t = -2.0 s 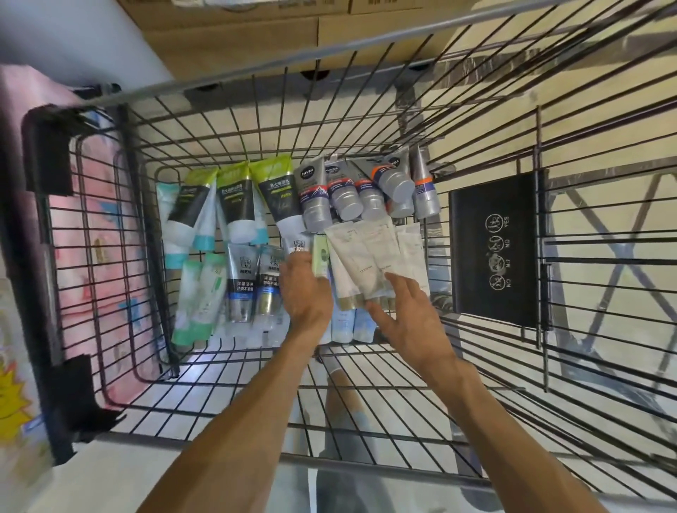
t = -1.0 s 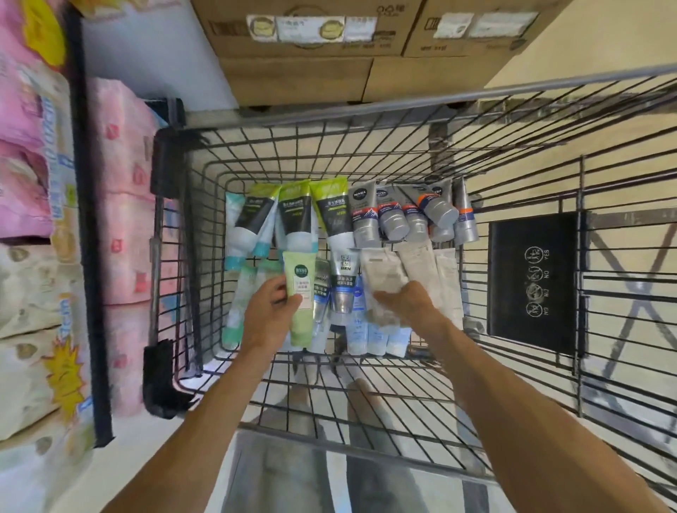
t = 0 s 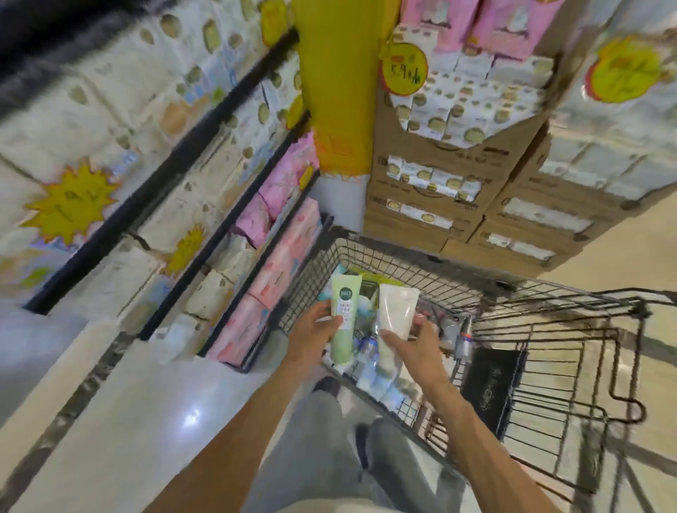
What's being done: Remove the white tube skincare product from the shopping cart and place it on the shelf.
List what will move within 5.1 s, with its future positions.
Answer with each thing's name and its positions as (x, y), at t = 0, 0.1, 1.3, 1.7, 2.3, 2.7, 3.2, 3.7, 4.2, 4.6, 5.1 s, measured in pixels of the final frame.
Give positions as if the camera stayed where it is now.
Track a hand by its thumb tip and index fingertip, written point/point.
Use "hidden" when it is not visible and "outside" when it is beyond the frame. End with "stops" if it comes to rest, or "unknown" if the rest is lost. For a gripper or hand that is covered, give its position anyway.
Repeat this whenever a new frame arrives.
light green tube with dark round logo: (344, 316) (327, 334) hidden hidden hidden hidden hidden hidden hidden hidden hidden
white tube with white cap: (395, 323) (378, 327) hidden hidden hidden hidden hidden hidden hidden hidden hidden
left hand: (344, 320)/(340, 306) (327, 336)/(323, 320) unknown
right hand: (381, 334)/(403, 323) (367, 341)/(388, 324) outside unknown

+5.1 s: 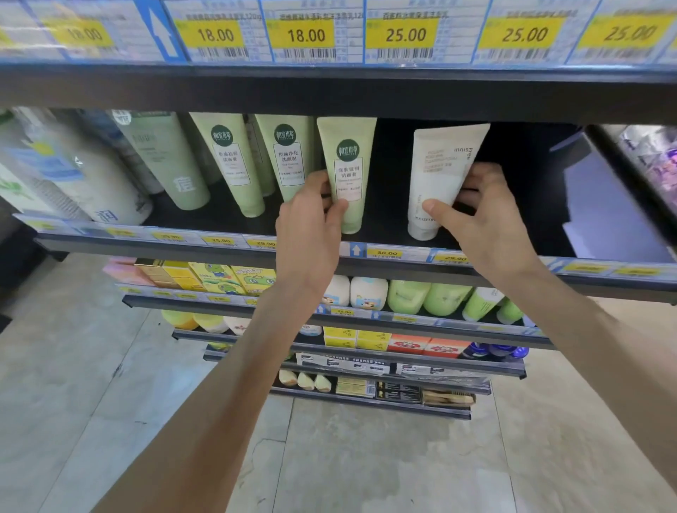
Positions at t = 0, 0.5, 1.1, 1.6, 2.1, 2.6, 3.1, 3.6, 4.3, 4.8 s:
white tube with white cap: (439, 178) (439, 177) (437, 171) (420, 142) (416, 139) (423, 162) (423, 162) hidden hidden hidden
left hand: (339, 201)/(338, 183) (348, 204)/(334, 185) (345, 257)/(329, 233) (336, 252)/(324, 231) (336, 252)/(324, 229) (366, 273)/(349, 224) outside unknown
right hand: (428, 204)/(454, 171) (427, 206)/(454, 171) (423, 204)/(445, 173) (411, 161)/(432, 135) (405, 160)/(425, 141) (461, 252)/(492, 183) outside unknown

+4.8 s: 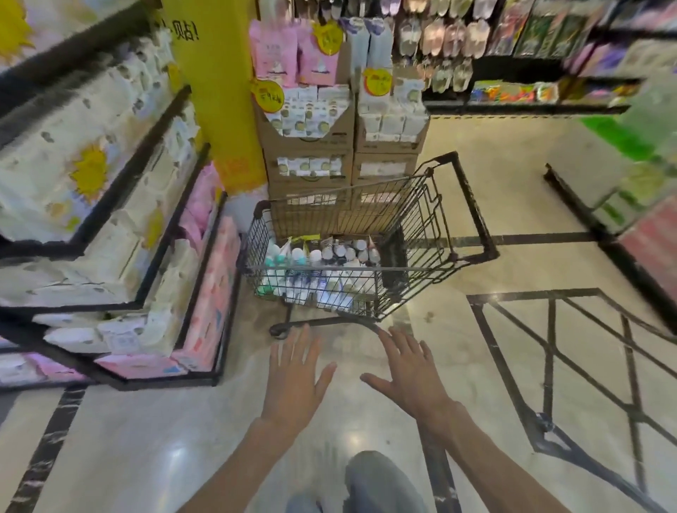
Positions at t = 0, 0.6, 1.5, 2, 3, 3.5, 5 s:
white tube with white cap: hidden (359, 226) (353, 264) (352, 263) (317, 264) (314, 230) outside
white tube with white cap: hidden (367, 276) (367, 276) (367, 276) (365, 277) (358, 236) outside
left hand: (330, 364)/(318, 346) (351, 237)/(341, 236) (363, 271)/(348, 269) (352, 269)/(346, 268) (322, 276)/(314, 273) (322, 243)/(311, 240) outside
right hand: (362, 371)/(380, 329) (364, 248)/(376, 230) (361, 271)/(373, 263) (360, 273)/(371, 267) (354, 278)/(367, 290) (350, 237)/(361, 243) outside/(285, 504)

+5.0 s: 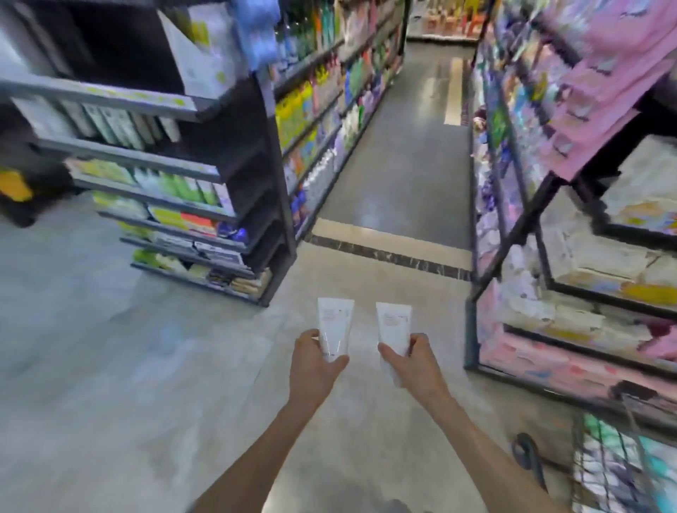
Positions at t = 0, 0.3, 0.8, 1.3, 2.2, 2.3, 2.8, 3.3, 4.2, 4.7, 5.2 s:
white tube with white cap: (334, 327) (204, 306) (116, 234) (98, 180) (125, 139) (126, 140) (125, 143) (126, 143) (127, 142) (145, 127) (145, 130)
white tube with white cap: (395, 333) (268, 299) (165, 219) (134, 170) (152, 136) (151, 134) (161, 130) (163, 128) (135, 120) stops
left hand: (349, 359)/(323, 336) (224, 333)/(195, 319) (135, 254)/(107, 247) (113, 198)/(93, 191) (131, 156)/(125, 144) (133, 156)/(126, 144) (135, 159)/(126, 146) (136, 160)/(125, 145) (137, 160)/(130, 145) (130, 160)/(128, 148) (130, 161)/(128, 148)
right hand: (380, 348)/(403, 344) (253, 311)/(278, 311) (162, 230)/(176, 224) (130, 177)/(146, 172) (146, 137)/(166, 137) (145, 134)/(163, 135) (155, 134)/(170, 128) (159, 142)/(172, 131) (133, 145)/(134, 138) (154, 125)/(158, 123) (149, 143)/(157, 132)

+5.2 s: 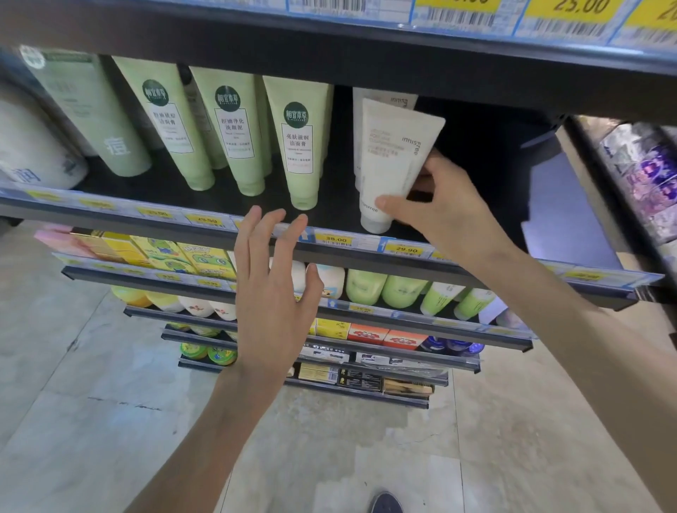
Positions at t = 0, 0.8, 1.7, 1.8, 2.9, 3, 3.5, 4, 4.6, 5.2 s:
white tube with white cap: (391, 162) (376, 152) (388, 160) (388, 160) hidden hidden hidden hidden hidden hidden
left hand: (305, 260)/(297, 218) (303, 263)/(299, 221) (396, 322)/(372, 242) (466, 362)/(427, 274) unknown
right hand: (379, 201)/(390, 157) (375, 196)/(384, 170) (469, 315)/(509, 222) (524, 380)/(569, 267) unknown

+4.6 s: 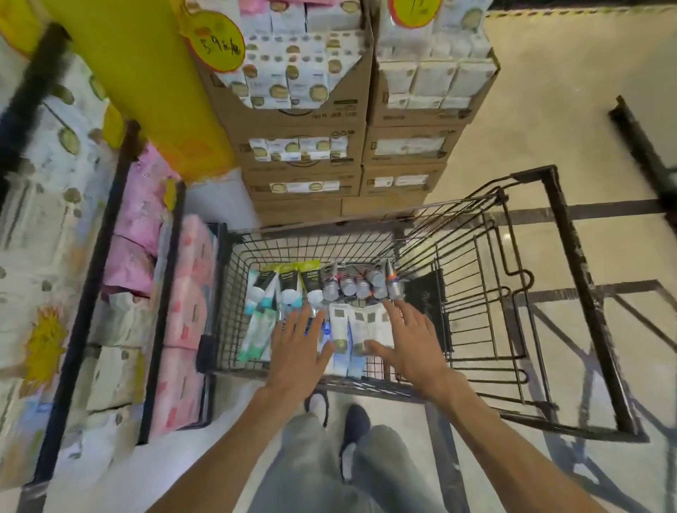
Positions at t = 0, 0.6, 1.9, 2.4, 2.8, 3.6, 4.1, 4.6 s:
white tube with gold square and gold cap: (338, 326) (338, 326) (338, 326) (339, 323) (335, 327) (327, 328) (318, 326) (304, 309)
white tube with gold square and gold cap: (358, 329) (358, 329) (358, 329) (358, 329) (358, 329) (355, 324) (354, 325) (357, 311)
left hand: (332, 335)/(319, 303) (342, 305)/(335, 288) (349, 333)/(330, 313) (349, 334)/(329, 323) (343, 338)/(328, 331) (334, 338)/(320, 327) (322, 336)/(310, 326) (311, 323)/(297, 313)
right hand: (366, 338)/(386, 297) (365, 308)/(387, 287) (373, 331)/(386, 314) (371, 337)/(383, 321) (367, 341)/(379, 326) (354, 335)/(366, 334) (343, 337)/(355, 342) (351, 334)/(361, 326)

